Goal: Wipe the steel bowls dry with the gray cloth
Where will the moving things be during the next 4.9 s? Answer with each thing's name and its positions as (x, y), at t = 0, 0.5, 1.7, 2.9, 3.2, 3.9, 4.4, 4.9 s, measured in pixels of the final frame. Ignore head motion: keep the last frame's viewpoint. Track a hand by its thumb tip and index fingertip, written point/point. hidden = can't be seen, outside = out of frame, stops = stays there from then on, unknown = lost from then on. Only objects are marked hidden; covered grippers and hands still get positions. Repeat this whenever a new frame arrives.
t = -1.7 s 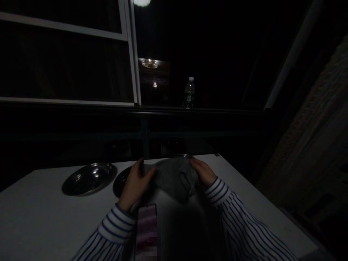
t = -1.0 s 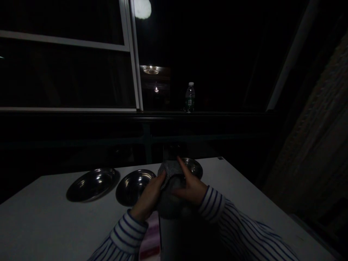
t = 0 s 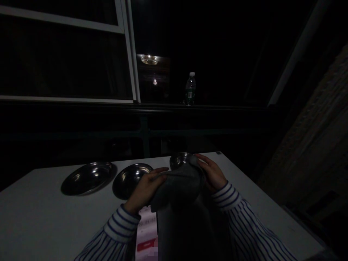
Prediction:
gray cloth: (179, 186) (175, 182) (173, 184) (148, 179) (143, 177) (135, 188) (135, 191) (141, 188)
steel bowl: (131, 181) (131, 181) (135, 180) (137, 183) (135, 190) (132, 165) (133, 165) (130, 175)
left hand: (168, 176)/(171, 182) (170, 169)/(171, 172) (140, 197)/(144, 193) (137, 172)/(144, 174) (137, 173)/(143, 171) (131, 178)/(137, 179) (130, 178)/(136, 180) (122, 178)/(128, 177)
right hand: (196, 160)/(193, 155) (174, 187)/(177, 166) (177, 182)/(173, 171) (148, 181)/(144, 166) (142, 179)/(140, 164) (139, 186)/(132, 173) (140, 187)/(134, 172) (134, 212)/(124, 205)

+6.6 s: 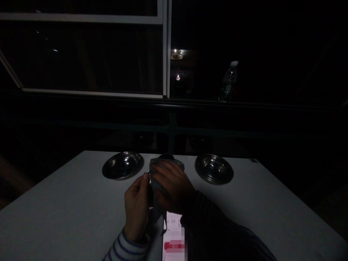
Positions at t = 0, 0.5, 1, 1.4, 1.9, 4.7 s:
gray cloth: (158, 183) (173, 179) (164, 183) (173, 184) (171, 178) (177, 178)
steel bowl: (165, 161) (161, 183) (158, 175) (155, 175) (160, 172) hidden
left hand: (150, 176)/(153, 182) (147, 176)/(151, 180) (139, 172)/(145, 169) (136, 174)/(142, 165) (143, 177)/(148, 173) unknown
right hand: (161, 188)/(155, 172) (169, 173)/(163, 162) (157, 209)/(148, 203) (164, 211)/(154, 206) (161, 196)/(154, 178) (169, 197)/(164, 183)

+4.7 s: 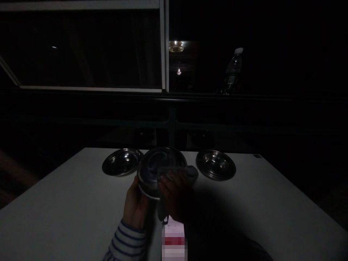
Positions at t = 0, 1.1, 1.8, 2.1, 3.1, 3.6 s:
gray cloth: (177, 174) (175, 175) (173, 176) (171, 175) (165, 179) (156, 175)
steel bowl: hidden (158, 172) (163, 168) (164, 166) (156, 177) (155, 157)
right hand: (169, 193)/(164, 179) (169, 191)/(163, 179) (165, 191)/(158, 175) (163, 191)/(157, 175) (161, 188)/(154, 173) (155, 182)/(149, 168)

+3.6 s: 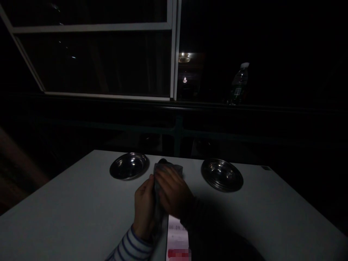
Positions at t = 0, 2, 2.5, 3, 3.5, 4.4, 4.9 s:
gray cloth: (162, 181) (168, 186) (161, 185) (186, 186) (168, 193) (163, 177) (166, 186)
steel bowl: (162, 162) (157, 180) (159, 184) (162, 189) (156, 189) (158, 167) (151, 188)
left hand: (157, 176)/(161, 180) (146, 178)/(153, 175) unknown
right hand: (161, 188)/(156, 173) (164, 199)/(159, 182) (164, 191)/(159, 174) (183, 180)/(180, 166) (167, 192)/(161, 176) (155, 206)/(147, 189) (165, 171)/(159, 159)

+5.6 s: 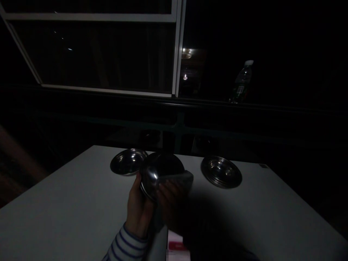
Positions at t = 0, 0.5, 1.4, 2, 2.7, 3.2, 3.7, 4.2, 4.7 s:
gray cloth: (175, 181) (163, 175) (195, 183) (205, 187) (201, 190) (191, 194) (190, 196) (192, 187) (178, 180)
steel bowl: (160, 174) (156, 185) (159, 171) (165, 175) (169, 199) stops
left hand: (147, 172)/(153, 168) (148, 175)/(155, 170) (159, 165)/(158, 171) (176, 188)/(179, 184) (195, 205)/(195, 182) (187, 172)/(189, 171) (185, 167)/(187, 165) (173, 161)/(178, 163) (155, 161)/(146, 147)
right hand: (162, 207)/(154, 194) (159, 176)/(155, 161) (204, 173)/(198, 167) (213, 182)/(210, 173) (208, 180)/(205, 171) (200, 180)/(192, 171) (204, 180)/(204, 171) (214, 172)/(213, 168) (212, 185)/(210, 168)

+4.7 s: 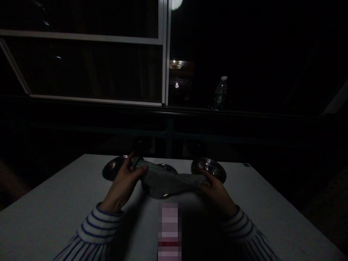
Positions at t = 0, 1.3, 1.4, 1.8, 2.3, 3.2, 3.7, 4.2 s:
gray cloth: (167, 181) (170, 178) (169, 180) (162, 175) (164, 184) (176, 172) (166, 185) (167, 184)
left hand: (146, 165)/(138, 152) (124, 179)/(126, 169) (128, 173)/(128, 165) (162, 142)/(162, 141) (167, 143)/(168, 149) (163, 177)/(163, 158) (161, 171)/(163, 170) unknown
right hand: (197, 183)/(197, 169) (200, 158)/(201, 159) (199, 163)/(199, 164) (192, 177)/(191, 176) (179, 181)/(175, 168) (187, 153)/(184, 149) (178, 169)/(176, 158) (178, 176)/(182, 176)

